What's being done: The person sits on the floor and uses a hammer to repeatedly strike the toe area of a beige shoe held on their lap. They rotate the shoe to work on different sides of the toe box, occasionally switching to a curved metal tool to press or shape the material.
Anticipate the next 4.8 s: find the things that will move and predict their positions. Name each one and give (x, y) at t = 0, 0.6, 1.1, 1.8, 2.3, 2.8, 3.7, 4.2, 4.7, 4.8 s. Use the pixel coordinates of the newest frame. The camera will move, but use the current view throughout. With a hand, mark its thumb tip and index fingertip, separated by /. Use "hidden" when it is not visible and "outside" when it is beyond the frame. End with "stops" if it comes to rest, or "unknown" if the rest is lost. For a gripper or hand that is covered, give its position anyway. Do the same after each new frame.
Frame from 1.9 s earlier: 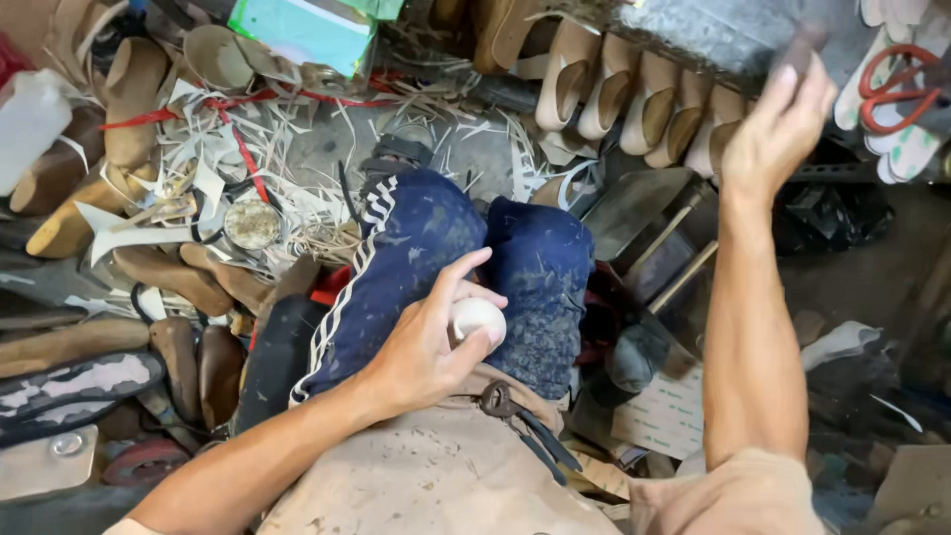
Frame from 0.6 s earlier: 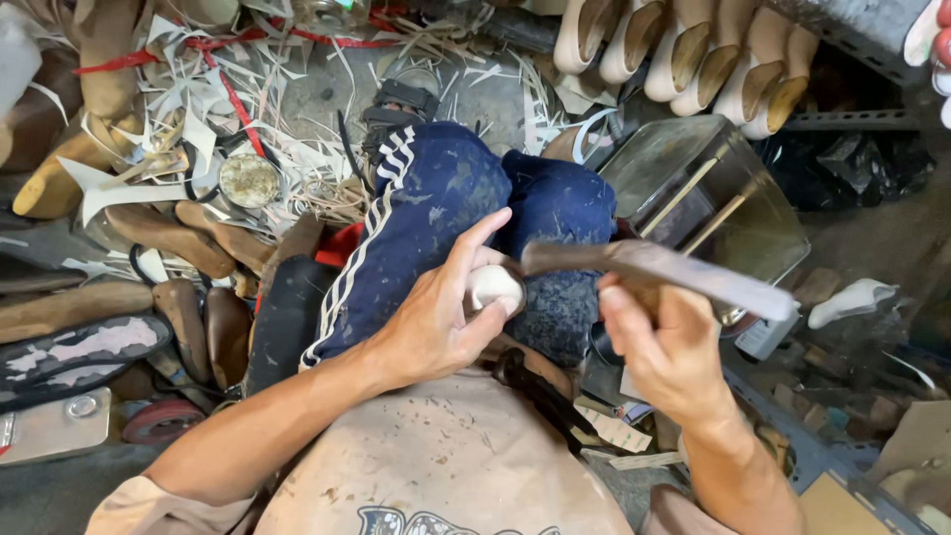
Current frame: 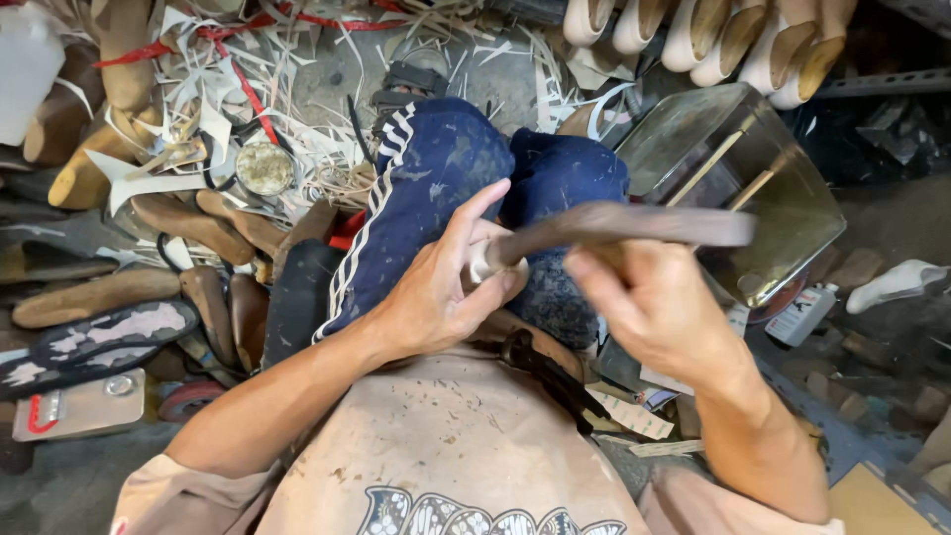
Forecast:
beige shoe on wooden last: (490, 263) (473, 271) (496, 259) (494, 261) (495, 255) (484, 253) (491, 237) (486, 237) (500, 302) (509, 322)
wooden-handled cobbler's hammer: (624, 238) (624, 290) (592, 311) (584, 322) (546, 313) (538, 300) (706, 374) (567, 257) (703, 329) (681, 300)
left hand: (510, 278)/(501, 183) (477, 272)/(464, 176) (491, 266)/(467, 188) (491, 268)/(463, 182) (478, 262)/(453, 179) (473, 257)/(451, 172) (488, 259)/(447, 155) (488, 254)/(439, 153) (489, 335)/(521, 210) (486, 361)/(538, 254)
right hand: (575, 262)/(588, 283) (598, 304)/(579, 299) (550, 323)/(553, 293) (543, 332)/(548, 296) (513, 313)/(514, 290) (499, 304)/(512, 295) (693, 404)/(699, 328) (535, 265)/(532, 255) (669, 318)/(679, 290) (647, 302)/(650, 279)

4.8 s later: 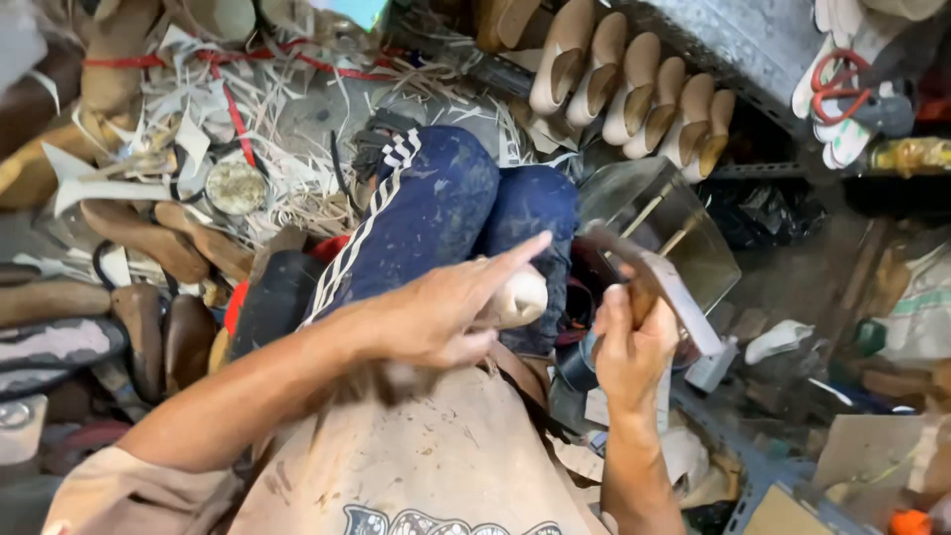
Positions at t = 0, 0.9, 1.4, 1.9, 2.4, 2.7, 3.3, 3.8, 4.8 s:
beige shoe on wooden last: (514, 297) (517, 306) (513, 313) (492, 300) (488, 302) (488, 304) (485, 321) (484, 315) (527, 339)
wooden-handled cobbler's hammer: (646, 287) (698, 349) (689, 308) (667, 316) (659, 325) (637, 334) (630, 363) (612, 355) (620, 341)
left hand: (488, 337)/(543, 236) (534, 325)/(534, 237) (519, 333)/(528, 238) (504, 317)/(502, 227) (500, 324)/(497, 228) (498, 320)/(498, 223) (493, 352)/(496, 257) (490, 344)/(491, 253) (542, 397)/(552, 327)
right hand: (621, 288)/(621, 273) (648, 362)/(637, 336) (647, 322)/(628, 315) (626, 321)/(610, 313) (624, 325)/(591, 369) (610, 335)/(574, 382) (578, 350)/(587, 346) (569, 351)/(559, 330) (598, 334)/(578, 344)

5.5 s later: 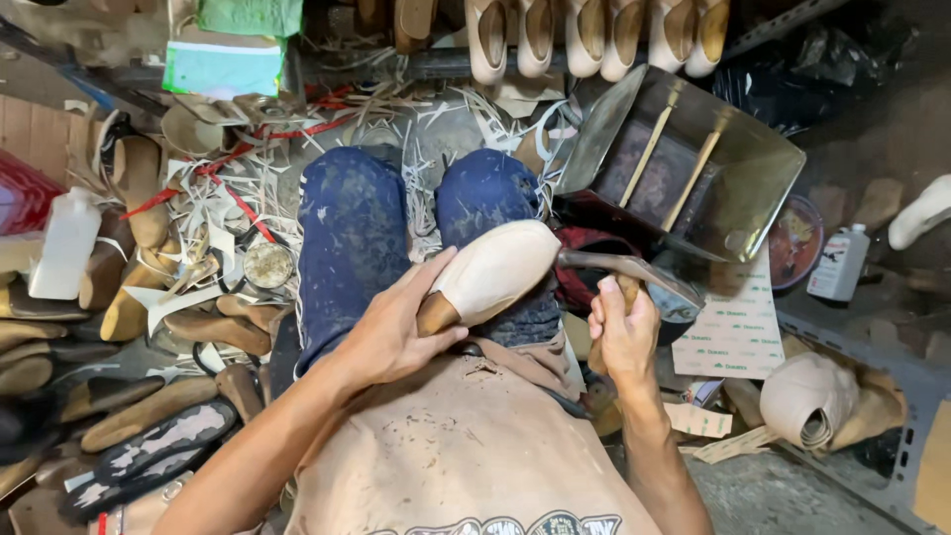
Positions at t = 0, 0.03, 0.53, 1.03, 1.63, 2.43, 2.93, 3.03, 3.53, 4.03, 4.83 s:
beige shoe on wooden last: (487, 275) (485, 270) (449, 232) (428, 252) (383, 187) (412, 237) (424, 276) (425, 271) (451, 244) (482, 272) (437, 249)
wooden-handled cobbler's hammer: (624, 293) (626, 292) (624, 234) (617, 150) outside stops
black-handled metal pincers: (513, 372) (513, 372) (513, 372) (513, 372) (513, 372) (566, 410) (561, 394) (521, 372) (467, 310) (521, 312) (444, 314)
left hand: (461, 340)/(454, 246) (459, 336)/(449, 243) (438, 289)/(405, 219) (432, 300)/(425, 263) (308, 157)/(389, 122) (358, 208)/(428, 189) (403, 245)/(388, 235) (427, 218)/(398, 208) (464, 263)/(448, 194) (509, 280)/(504, 224) (425, 234)/(424, 232)
right hand: (607, 283)/(594, 296) (608, 283)/(595, 295) (608, 232)/(596, 241) unknown

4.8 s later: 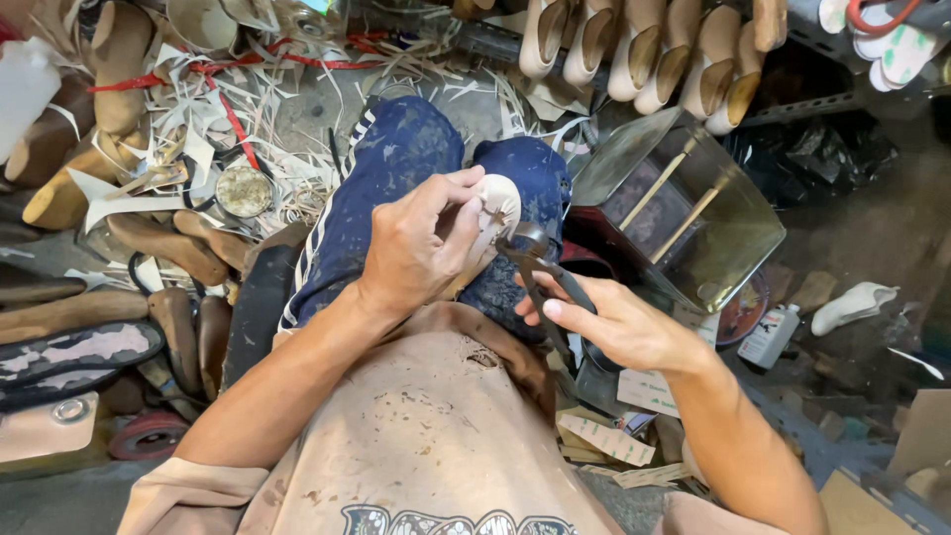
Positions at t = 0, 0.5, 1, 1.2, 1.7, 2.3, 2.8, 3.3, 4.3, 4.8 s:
beige shoe on wooden last: (484, 220) (486, 228) (508, 243) (500, 237) (511, 247) (503, 252) (510, 262) (455, 300) (503, 250) (481, 275)
black-handled metal pincers: (542, 279) (544, 252) (579, 267) (558, 322) (568, 290) (542, 292) (559, 307) (493, 395) (542, 317) (578, 303)
left hand: (478, 202)/(477, 200) (485, 244)/(496, 168) (510, 266)/(523, 205) (497, 265)/(518, 201) (510, 273)/(531, 210) (511, 273)/(529, 215) (509, 290)/(547, 238) (458, 350)/(450, 278) (502, 254)/(527, 217) (535, 285)/(546, 234)
right hand: (542, 309)/(521, 287) (548, 289)/(518, 289) (610, 317)/(613, 295) (572, 351)/(571, 341) (573, 319)/(542, 322) (540, 308)/(531, 324) (561, 329)/(553, 336) (511, 383)/(517, 356) (559, 345)/(550, 327) (627, 341)/(615, 289)

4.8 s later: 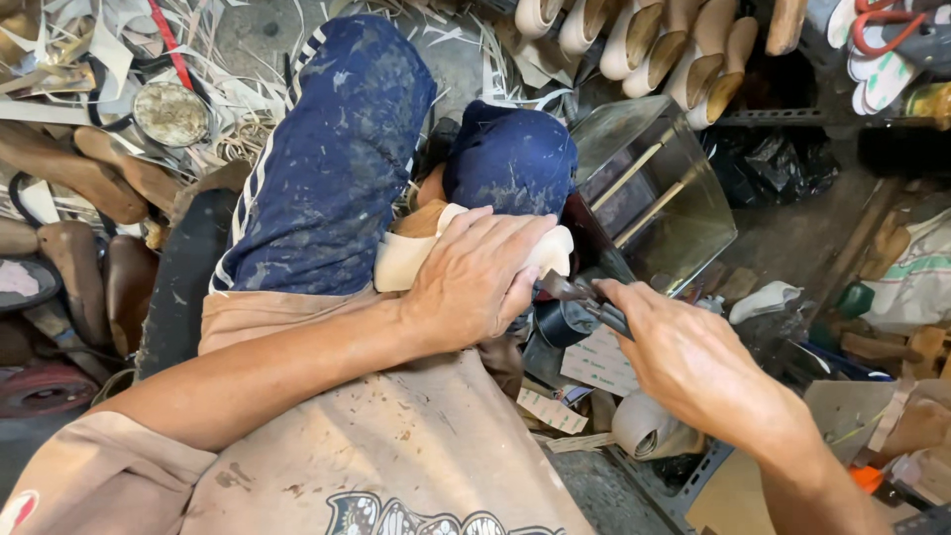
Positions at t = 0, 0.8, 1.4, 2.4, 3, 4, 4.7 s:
beige shoe on wooden last: (475, 256) (498, 211) (508, 223) (517, 249) (487, 260) (497, 228) (507, 248)
black-handled metal pincers: (584, 300) (536, 313) (538, 293) (563, 304) (574, 312) (531, 304) (560, 300)
left hand: (532, 273)/(552, 219) (492, 210)/(520, 180) (503, 223)/(534, 186) (520, 262)/(540, 224) (529, 278)/(552, 242) (502, 235)/(525, 197) (518, 255)/(537, 228)
right hand: (612, 336)/(606, 281) (566, 340)/(547, 323) (540, 319)/(516, 315) (579, 325)/(582, 337) (613, 347)/(594, 310) (541, 331)/(516, 304) (592, 333)/(579, 294)

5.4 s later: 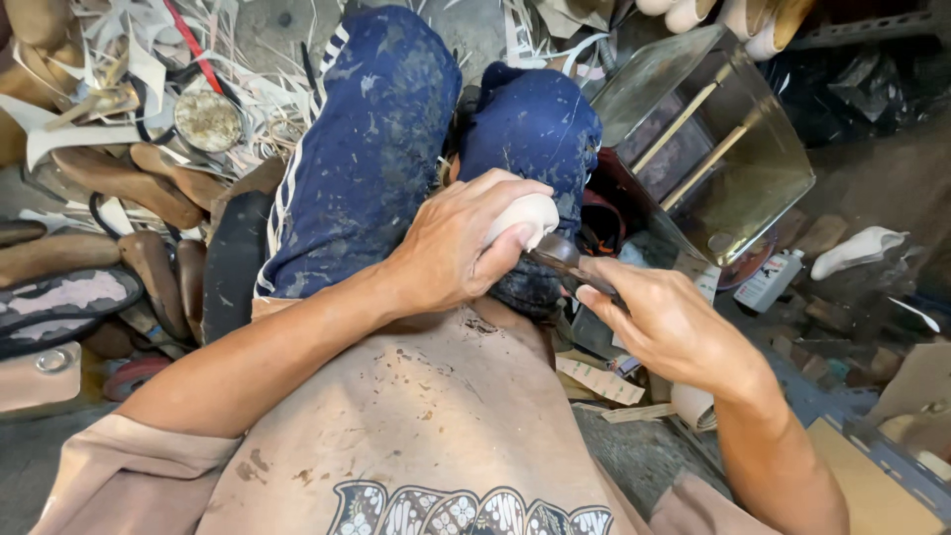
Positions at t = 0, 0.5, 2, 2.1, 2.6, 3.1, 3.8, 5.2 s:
beige shoe on wooden last: (514, 221) (517, 234) (503, 253) (502, 252) (521, 229) (464, 194) (458, 202) (480, 191)
wooden-handled cobbler's hammer: hidden hidden hidden hidden outside (803, 64) (688, 237) (724, 192)
black-handled metal pincers: (574, 269) (548, 303) (519, 307) (519, 306) (524, 340) stops
left hand: (523, 225)/(546, 191) (531, 245)/(552, 208) (522, 264)/(545, 229) (523, 270)/(545, 234) (573, 251)/(583, 213) (559, 214)/(538, 171) (553, 221)/(544, 185) (547, 208)/(543, 172)
right hand: (583, 295)/(573, 266) (565, 324)/(563, 295) (520, 319)/(526, 352) (520, 319)/(527, 352) (774, 110)/(794, 54) outside (639, 257)/(631, 214) (635, 188)/(640, 232)

